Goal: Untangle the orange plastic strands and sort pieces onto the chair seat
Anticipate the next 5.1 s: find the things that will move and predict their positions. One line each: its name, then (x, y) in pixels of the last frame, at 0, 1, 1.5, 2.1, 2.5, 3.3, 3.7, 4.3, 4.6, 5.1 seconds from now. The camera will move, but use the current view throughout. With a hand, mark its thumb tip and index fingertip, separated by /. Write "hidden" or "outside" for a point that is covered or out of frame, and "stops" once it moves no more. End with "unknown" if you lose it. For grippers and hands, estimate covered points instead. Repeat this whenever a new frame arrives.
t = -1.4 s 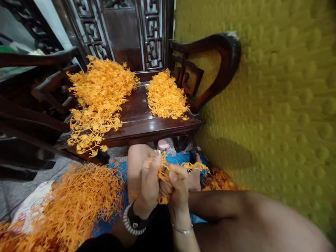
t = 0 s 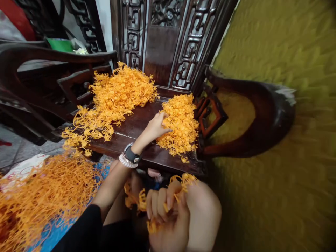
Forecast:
tangled orange plastic sprig: (158, 200) (152, 179) (151, 181) (133, 173) (142, 168) (155, 161) (156, 171) (155, 174) (152, 169) (146, 179)
left hand: (171, 129)/(168, 118) (150, 171)/(158, 163) (140, 162)/(145, 171) (126, 162)/(127, 174) (141, 145)/(138, 154) (150, 140)/(155, 142) (127, 156)/(130, 158) (152, 183)/(151, 169) (156, 169)/(150, 168) (142, 177)/(138, 175)
right hand: (184, 190)/(170, 213) (162, 156)/(157, 163) (161, 143)/(155, 154) (129, 180)/(123, 165) (134, 158)/(139, 164) (164, 147)/(161, 153) (180, 156)/(178, 155) (171, 173)/(165, 167) (162, 167)/(156, 161) (160, 177)/(151, 169)

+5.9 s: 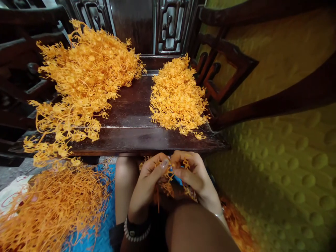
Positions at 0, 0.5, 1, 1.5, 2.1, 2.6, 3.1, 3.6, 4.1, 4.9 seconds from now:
tangled orange plastic sprig: (171, 178) (176, 184) (176, 187) (187, 173) (199, 171) (215, 186) (258, 189) (226, 198) (264, 227) (202, 167)
left hand: (166, 158)/(168, 170) (169, 161)/(161, 172) (113, 134)/(120, 146) (166, 120)/(162, 106) (160, 118)/(158, 108) (210, 184)/(202, 185) (260, 175)/(255, 185) (232, 168)/(243, 170) (273, 233)/(260, 191) (208, 198)/(202, 176)
right hand: (171, 169)/(176, 174) (173, 173)/(180, 181) (207, 165)/(208, 173) (218, 149)/(218, 153) (241, 158)/(237, 159) (239, 173)/(233, 172) unknown

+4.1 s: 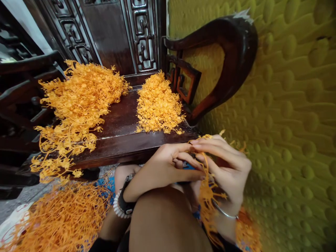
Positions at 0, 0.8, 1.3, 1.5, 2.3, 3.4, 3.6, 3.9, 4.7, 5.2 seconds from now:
tangled orange plastic sprig: (207, 175) (170, 147) (145, 150) (143, 149) (127, 165) (145, 173) (148, 180) (144, 172) (167, 164) (163, 164)
left hand: (210, 176)/(208, 156) (173, 166)/(170, 154) (143, 151)/(144, 150) (142, 148)/(144, 149) (121, 159)/(126, 170) (146, 169)/(156, 184) (147, 175)/(159, 193) (139, 172)/(148, 190) (161, 168)/(172, 174) (160, 172)/(168, 184)
right hand: (196, 153)/(195, 149) (169, 159)/(165, 165) (156, 160)/(158, 152) (155, 165)/(151, 158) (191, 138)/(186, 144) (167, 159)/(172, 173) (175, 163)/(184, 180) (227, 161)/(208, 176) (182, 188)/(171, 166) (210, 170)/(198, 187)

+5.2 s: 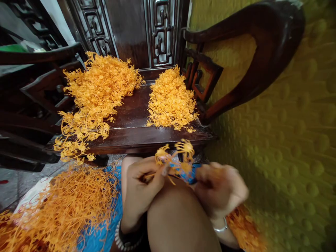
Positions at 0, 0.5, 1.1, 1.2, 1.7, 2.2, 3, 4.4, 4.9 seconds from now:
tangled orange plastic sprig: (173, 158) (186, 160) (187, 166) (185, 165) (167, 166) (180, 165) (168, 158) (123, 160) (121, 160)
left hand: (169, 166)/(177, 179) (173, 164)/(185, 180) (174, 170)/(184, 185) (171, 172)/(182, 179) (149, 159)/(150, 182) (166, 165)/(167, 187) (165, 153)/(151, 169) (83, 151)/(98, 175) (98, 145)/(104, 165)
right hand: (224, 170)/(208, 186) (199, 156)/(202, 140) (212, 185)/(185, 179) (198, 170)/(182, 179) (231, 157)/(212, 180) (193, 148)/(196, 175) (166, 153)/(175, 166) (189, 109)/(187, 121) (175, 112)/(183, 95)

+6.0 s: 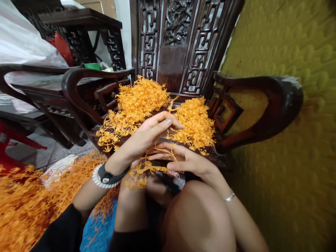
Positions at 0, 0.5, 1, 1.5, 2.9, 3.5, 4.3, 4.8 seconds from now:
tangled orange plastic sprig: (150, 157) (177, 156) (187, 179) (193, 155) (160, 200) (169, 156) (206, 164) (277, 174)
left hand: (174, 120)/(178, 128) (139, 130)/(153, 136) (183, 158)/(190, 147) (194, 119)/(189, 139) (171, 175)/(159, 195) (163, 137)/(170, 145) (178, 132)/(179, 129) (180, 137)/(175, 126)
right hand: (169, 169)/(153, 149) (198, 135)/(186, 153) (203, 196)/(184, 190) (211, 149)/(204, 134) (153, 166)/(163, 151) (168, 163)/(175, 182) (212, 152)/(191, 162) (281, 179)/(260, 172)

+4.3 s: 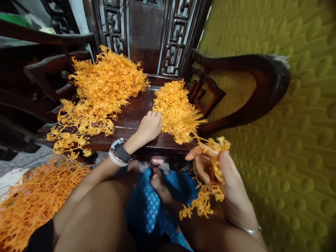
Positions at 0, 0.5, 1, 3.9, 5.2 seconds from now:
tangled orange plastic sprig: (205, 161) (273, 162) (197, 159) (157, 148) (160, 157)
left hand: (163, 119)/(163, 116) (165, 126)/(158, 113) (168, 128)/(164, 118) (165, 133)/(162, 136) (161, 141)/(159, 151)
right hand: (214, 148)/(185, 158) (278, 167)/(255, 160) (192, 155)/(183, 161) (193, 189)/(191, 190) (163, 171)/(152, 174)

